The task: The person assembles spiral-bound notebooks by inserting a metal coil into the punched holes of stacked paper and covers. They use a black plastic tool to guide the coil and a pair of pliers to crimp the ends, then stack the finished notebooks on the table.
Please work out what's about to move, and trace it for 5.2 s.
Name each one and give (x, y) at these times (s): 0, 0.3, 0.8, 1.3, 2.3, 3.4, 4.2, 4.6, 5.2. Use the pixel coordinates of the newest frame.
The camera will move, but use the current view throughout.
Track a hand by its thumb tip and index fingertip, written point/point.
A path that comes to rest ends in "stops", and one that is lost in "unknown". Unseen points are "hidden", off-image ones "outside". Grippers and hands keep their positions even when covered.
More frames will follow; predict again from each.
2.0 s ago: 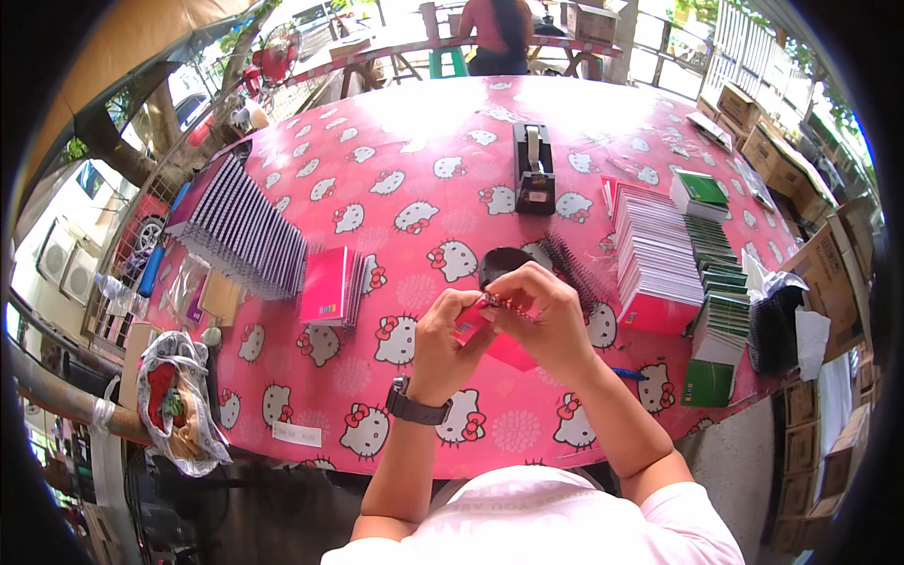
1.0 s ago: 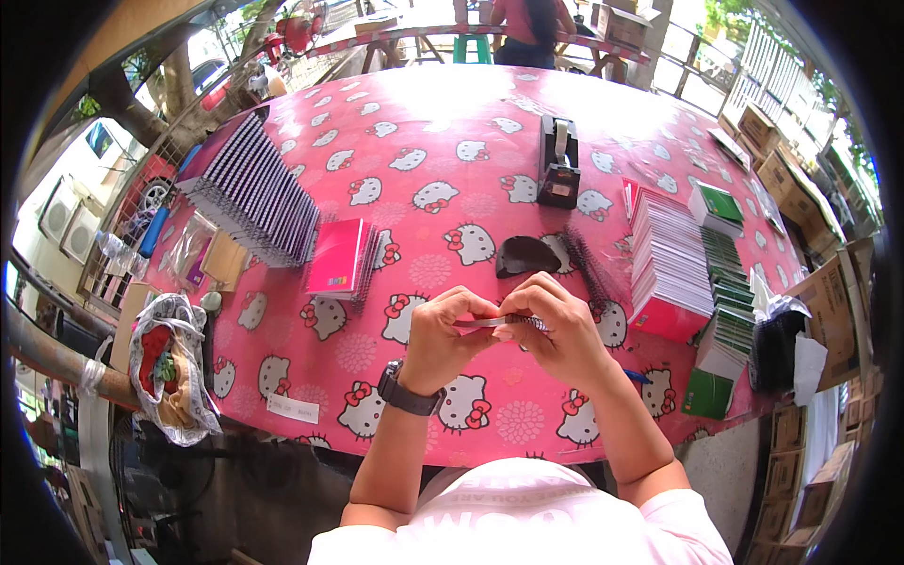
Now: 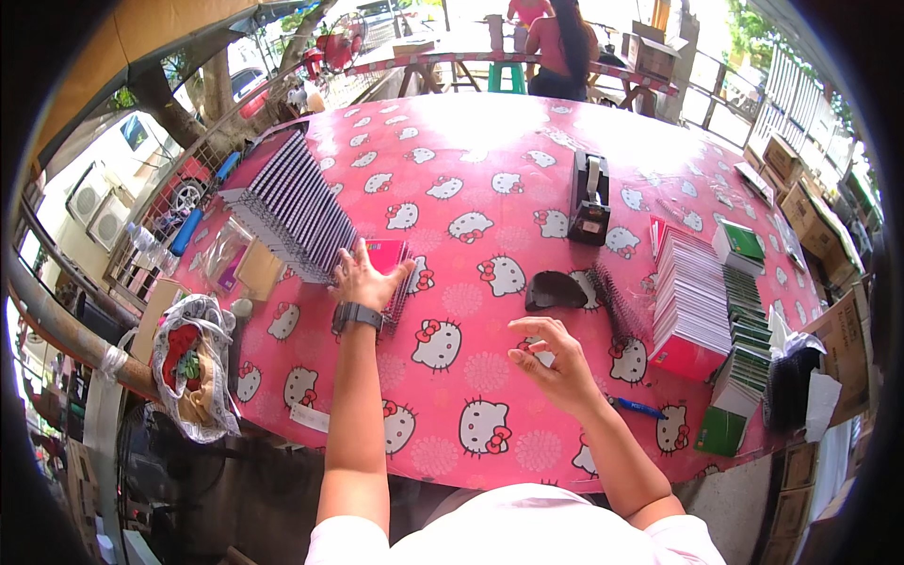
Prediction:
pink notebook: (688, 357) (688, 357) (688, 357) (688, 357) (683, 355) (530, 393) (526, 399) stops
black spiral coil: hidden hidden hidden hidden hidden hidden (612, 282) (623, 317) (599, 386)
left hand: (413, 268)/(355, 239) (405, 289)/(358, 240) (408, 252)/(391, 230) (492, 264)/(488, 247) (472, 291)/(471, 283) (520, 394)/(533, 378) (523, 395)/(535, 385) (523, 398)/(535, 388) (540, 402)/(542, 387)
right hand: (510, 356)/(512, 330) (507, 402)/(492, 381) outside (446, 376)/(439, 347) (673, 354)/(682, 331) (554, 351)/(557, 334) (616, 288)/(608, 275) (624, 317)/(609, 304) (592, 400)/(582, 377)

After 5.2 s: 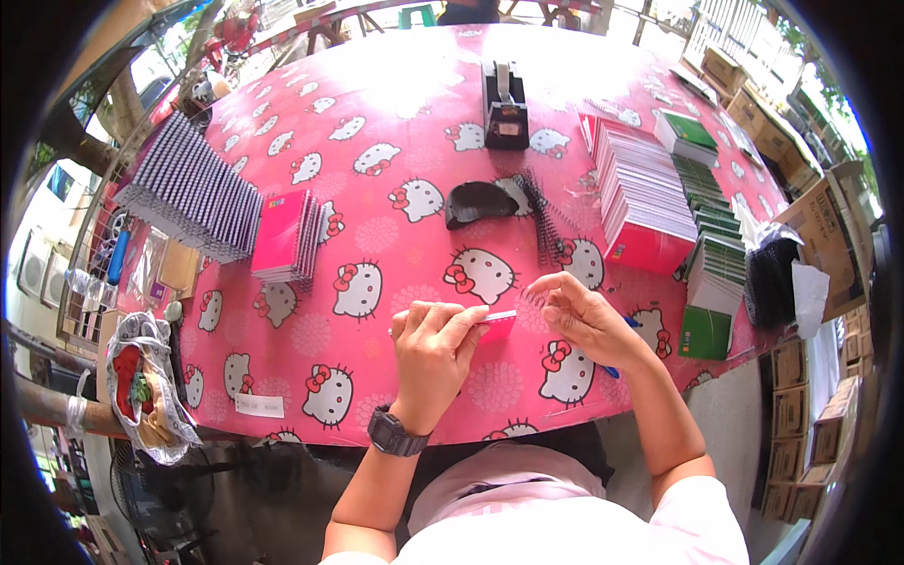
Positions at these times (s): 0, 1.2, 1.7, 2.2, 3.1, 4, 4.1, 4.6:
pink notebook: (460, 331) (473, 328) (460, 337) (465, 347) (453, 360) (461, 356) (466, 356) (450, 355)
black plastic coil guide tool: (479, 203) (479, 203) (479, 203) (478, 202) (477, 287) (510, 348) (499, 324) (487, 328)
black spiral coil: (551, 298) (556, 329) (554, 335) (551, 347) (538, 356) (540, 362) (534, 360) (524, 362)
left hand: (484, 328)/(481, 310) (483, 335)/(481, 321) (507, 340)/(503, 321) (521, 349)/(509, 339) (490, 367)/(475, 354) (479, 361)/(462, 310) (479, 362)/(460, 309) (425, 347)/(404, 321)
right hand: (545, 315)/(529, 291) (544, 335)/(521, 323) (532, 326)/(510, 296) (505, 222)/(499, 203) (481, 308)/(473, 280) (519, 344)/(494, 336) (499, 334)/(491, 315) (492, 338)/(472, 322)

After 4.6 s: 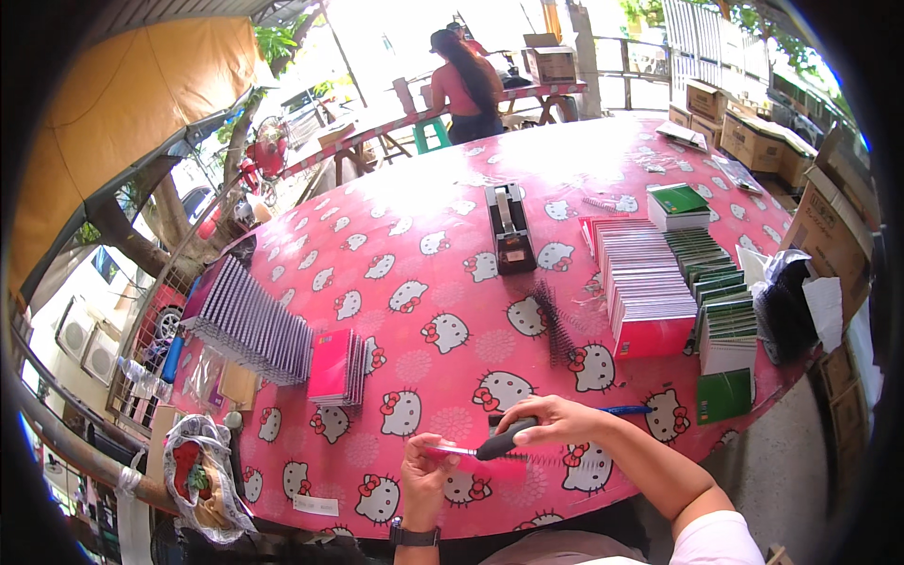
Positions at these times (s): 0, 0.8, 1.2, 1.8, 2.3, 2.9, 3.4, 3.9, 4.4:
pink notebook: (477, 462) (479, 459) (492, 466) (503, 445) (493, 443) (497, 458) (346, 366) (331, 366) (325, 355)
black plastic coil guide tool: (506, 438) (504, 440) (494, 443) (521, 383) (521, 383) (521, 383) (521, 383) (504, 386) (512, 382)
black spiral coil: (548, 460) (530, 453) (507, 459) (495, 428) (503, 438) (495, 441) (371, 332) (355, 369) hidden
left hand: (458, 456)/(439, 436) (449, 455)/(432, 429) (453, 454)/(446, 432) (475, 437)/(469, 423) (475, 448)/(470, 440) (483, 450)/(474, 442) (306, 382)/(297, 374) (317, 382)/(293, 390) (352, 374)/(334, 353)
right hand: (510, 446)/(497, 433) (523, 437)/(493, 438) (502, 447)/(485, 441) (486, 441)/(486, 416) (472, 456)/(480, 430) (481, 453)/(485, 437) (511, 415)/(501, 356) (518, 418)/(508, 383) (648, 322)/(645, 305)

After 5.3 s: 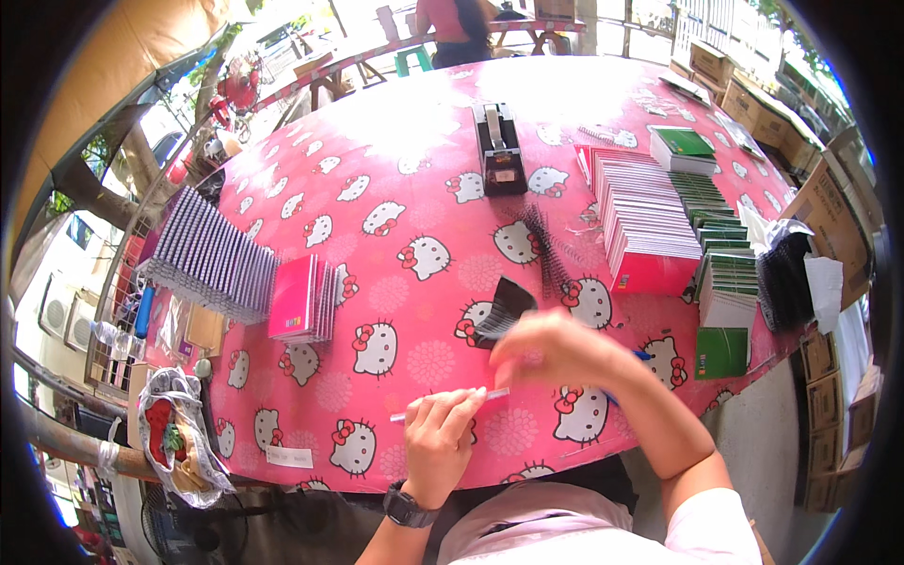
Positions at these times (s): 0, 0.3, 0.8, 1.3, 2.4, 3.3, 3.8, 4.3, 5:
black spiral coil: hidden (542, 236) (545, 339) (545, 376) (574, 336) (559, 360) (550, 379) (549, 385) (556, 401)
left hand: (468, 414)/(481, 388) (474, 415)/(489, 398) (484, 401)/(489, 383) (483, 403)/(488, 385) (480, 400)/(483, 384) (495, 396)/(499, 382) (496, 397)/(497, 384) (496, 399)/(487, 389) (521, 417)/(502, 397)
right hand: (510, 364)/(505, 346) (544, 233)/(552, 224) (552, 346)/(535, 319) (542, 375)/(521, 371) (591, 342)/(589, 325) (541, 377)/(547, 355) (534, 389)/(533, 375) (535, 393)/(519, 373) (501, 352)/(500, 302)

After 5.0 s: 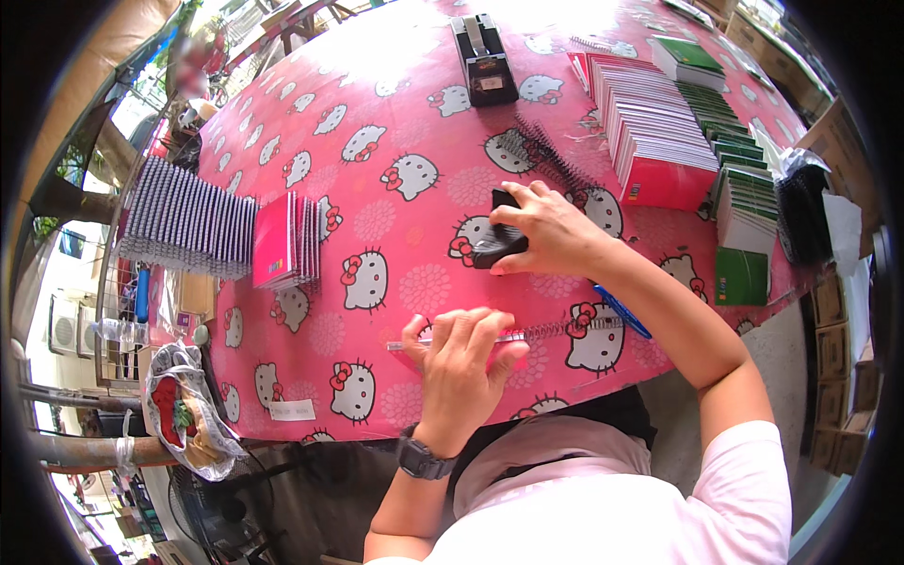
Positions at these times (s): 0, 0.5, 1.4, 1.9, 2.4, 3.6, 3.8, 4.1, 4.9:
pink notebook: (458, 345) (449, 344) (447, 336) (446, 333) (454, 326) (466, 335) (351, 270) (275, 241) (270, 238)
black plastic coil guide tool: (500, 234) (539, 319) (494, 317) (458, 300) (479, 268) (459, 264) (459, 264) (490, 265) (497, 263)
black spiral coil: (565, 328) (558, 347) (540, 332) (500, 333) (468, 324) (461, 311) (380, 243) hidden hidden
left hand: (528, 347)/(504, 325) (495, 349)/(475, 327) (462, 342)/(424, 326) (465, 340)/(426, 325) (472, 332)/(441, 317) (455, 316)/(444, 307) (304, 248)/(308, 242) (271, 201)/(250, 191) (362, 226)/(324, 184)
right hand: (501, 274)/(496, 220) (544, 334)/(523, 311) (501, 325)/(481, 306) (468, 311)/(465, 286) (473, 338)/(456, 277) (458, 330)/(454, 292) (480, 294)/(475, 216) (520, 306)/(498, 264) (675, 167)/(678, 156)

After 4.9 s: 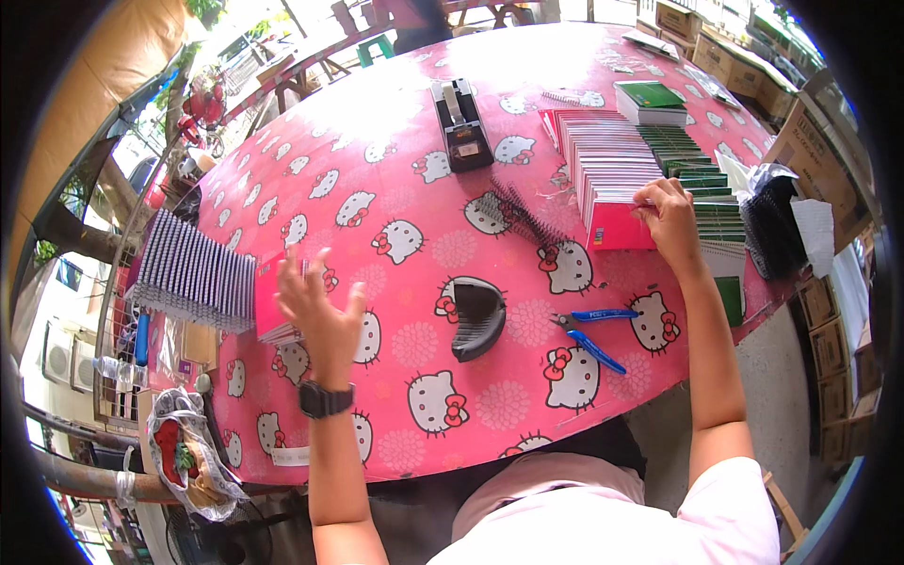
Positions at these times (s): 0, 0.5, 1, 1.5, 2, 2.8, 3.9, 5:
pink notebook: (629, 226) (458, 372) (434, 380) (431, 383) (435, 376) (433, 385) (432, 388) (442, 381)
black spiral coil: hidden hidden hidden (524, 197) (524, 270) (521, 335) (568, 250) hidden
bunch of black spiral coils: (524, 219) (524, 219) (524, 219) (524, 219) (524, 219) (524, 219) (524, 219) (534, 184)
left hand: (354, 289)/(319, 251) (437, 390)/(427, 375) (454, 384)/(453, 364) (466, 380)/(458, 362) (466, 377)/(456, 361) (476, 382)/(464, 367) (478, 383)/(465, 371) (470, 384)/(457, 370)
right hand: (638, 209)/(640, 199) (495, 364)/(494, 353) (497, 262)/(493, 252) (524, 213)/(504, 197) (512, 288)/(493, 279) (527, 336)/(508, 334) (557, 258)/(557, 239) (549, 214)/(545, 176)

